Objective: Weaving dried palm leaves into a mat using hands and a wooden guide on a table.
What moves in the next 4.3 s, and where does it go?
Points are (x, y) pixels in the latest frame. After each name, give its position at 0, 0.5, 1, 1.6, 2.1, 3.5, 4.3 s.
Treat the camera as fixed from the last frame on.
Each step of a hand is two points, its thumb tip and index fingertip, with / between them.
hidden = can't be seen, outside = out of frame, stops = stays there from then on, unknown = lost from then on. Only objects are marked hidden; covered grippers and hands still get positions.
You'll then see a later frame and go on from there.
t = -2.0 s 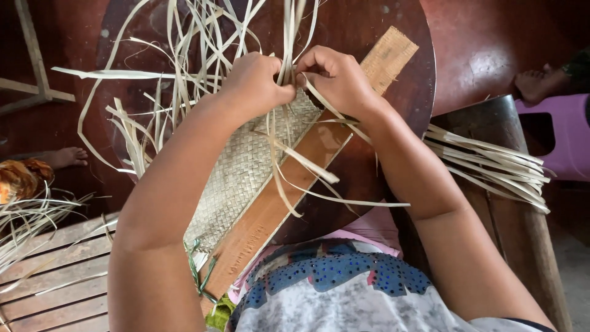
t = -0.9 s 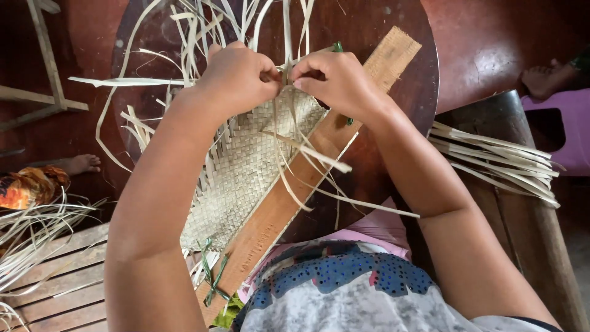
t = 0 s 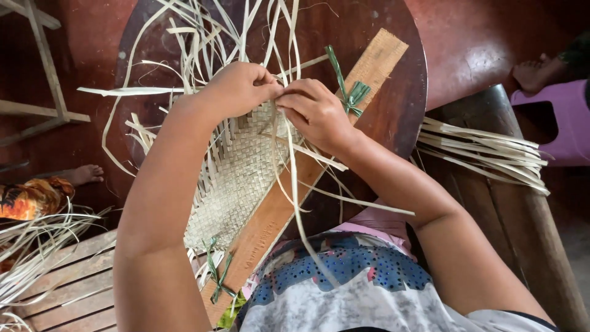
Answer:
left hand: (278, 89)/(273, 101) (277, 86)/(275, 97) (277, 91)/(276, 92) (277, 96)/(280, 97) (276, 96)/(277, 96) (280, 89)/(278, 85) (275, 90)/(274, 98)
right hand: (281, 105)/(278, 102) (289, 111)/(294, 109) (295, 86)/(292, 89) (308, 116)/(302, 109) (303, 74)/(293, 74) (291, 64)/(289, 69) (310, 71)/(311, 76)

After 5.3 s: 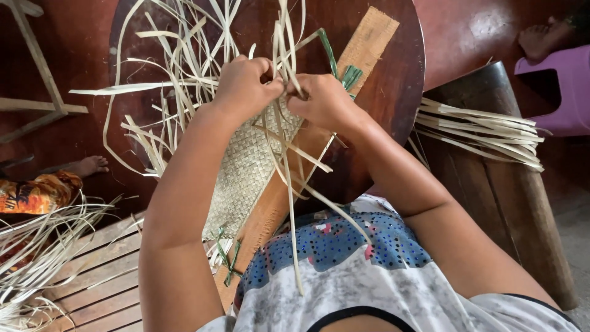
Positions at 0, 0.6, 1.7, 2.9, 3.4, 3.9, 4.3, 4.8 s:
woven palm leaf mat tied to a wooden guide: (253, 161) (250, 162) (253, 160) (252, 161) (252, 158) (264, 155) stops
left hand: (282, 83)/(272, 91) (279, 84)/(273, 95) (285, 84)/(280, 87) (282, 72)/(267, 92) (276, 71)/(263, 60) (286, 67)/(280, 68) (272, 85)/(271, 80) (282, 78)/(281, 76)
right hand: (291, 101)/(293, 107) (296, 103)/(292, 107) (286, 70)/(286, 70) (298, 58)/(301, 69) (280, 75)/(284, 73) (285, 77)/(280, 70) (286, 78)/(279, 62) (282, 80)/(278, 58)

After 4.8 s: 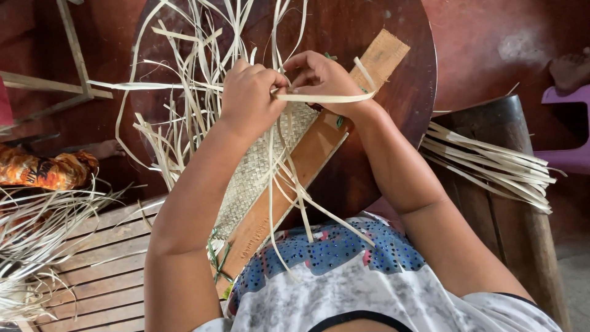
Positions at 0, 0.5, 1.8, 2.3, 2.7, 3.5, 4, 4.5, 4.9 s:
woven palm leaf mat tied to a wooden guide: (262, 165) (262, 168) (251, 169) (254, 168) (252, 167) (251, 164) (249, 168) stops
left hand: (288, 91)/(288, 89) (286, 92)/(284, 90) (269, 96)/(266, 94) (272, 95)/(267, 91) (275, 91)/(272, 86) (284, 92)/(278, 104) (285, 91)/(269, 103) (284, 97)/(273, 104) (282, 98)/(277, 106)
right hand: (286, 94)/(285, 72) (297, 94)/(281, 69) (290, 93)/(284, 72) (293, 94)/(284, 74) (294, 91)/(285, 68) (290, 91)/(285, 68) (292, 108)/(289, 98) (286, 83)/(287, 84) (287, 100)/(289, 98)

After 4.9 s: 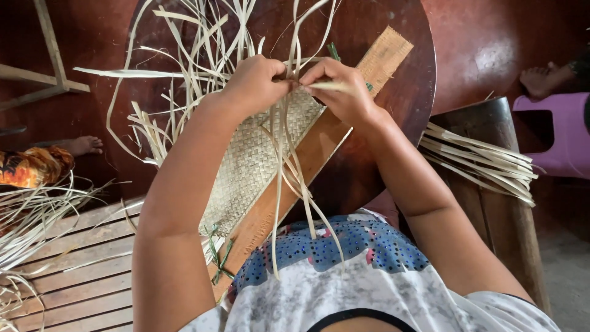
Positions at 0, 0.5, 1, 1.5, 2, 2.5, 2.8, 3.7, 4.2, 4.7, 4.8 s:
left hand: (296, 88)/(290, 96) (302, 83)/(281, 92) (294, 87)/(288, 90) (295, 85)/(280, 91) (288, 90)/(284, 95) (287, 84)/(284, 84) (291, 79)/(284, 86) (286, 77)/(283, 87) (287, 79)/(276, 89) (286, 80)/(286, 89) (283, 82)/(282, 92)
right hand: (303, 89)/(306, 87) (304, 93)/(302, 93) (301, 78)/(302, 78) (306, 79)/(304, 78) (307, 86)/(308, 85) (303, 82)/(308, 85) (296, 83)/(304, 88) (294, 80)/(306, 87) (290, 61)/(289, 62) (287, 110)/(284, 98) (279, 107)/(282, 100)

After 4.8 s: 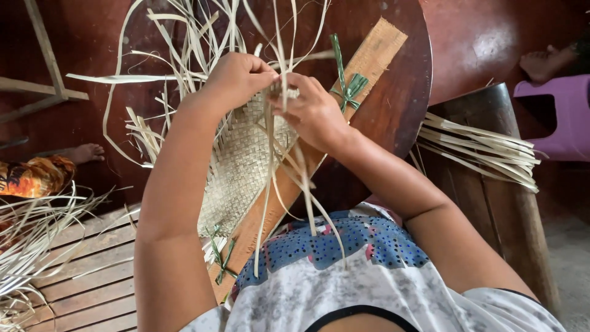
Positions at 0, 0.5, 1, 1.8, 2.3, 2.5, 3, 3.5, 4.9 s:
left hand: (274, 81)/(273, 91) (279, 81)/(279, 94) (276, 79)/(277, 91) (285, 85)/(284, 85) (289, 82)/(286, 88) (288, 82)/(283, 93) (288, 83)/(280, 87) (288, 89)/(282, 85) (285, 46)/(278, 64)
right hand: (270, 107)/(273, 99) (283, 98)/(296, 112) (288, 102)/(295, 108) (294, 67)/(293, 76) (293, 53)/(288, 55) (291, 81)/(290, 77) (288, 106)/(286, 99) (301, 85)/(300, 77) (288, 77)/(294, 76)

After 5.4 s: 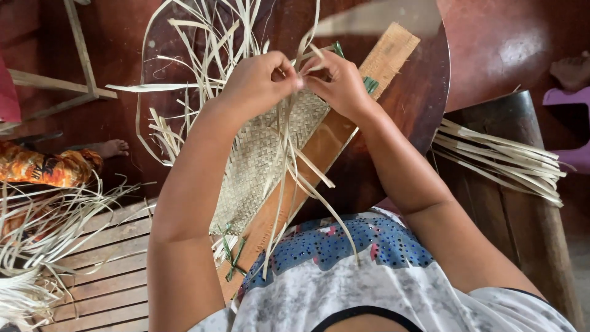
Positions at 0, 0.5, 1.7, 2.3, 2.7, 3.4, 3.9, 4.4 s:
left hand: (298, 81)/(294, 88) (293, 91)/(293, 81) (298, 76)/(292, 77) (277, 76)/(284, 87) (293, 77)/(288, 80) (298, 78)/(294, 80) (294, 78)/(293, 88) (297, 85)/(294, 87)
right hand: (299, 74)/(302, 75) (309, 76)/(299, 74) (306, 81)/(304, 86) (302, 77)/(302, 85) (303, 78)/(305, 85) (305, 80)/(305, 84) (307, 93)/(307, 79) (302, 74)/(301, 75)

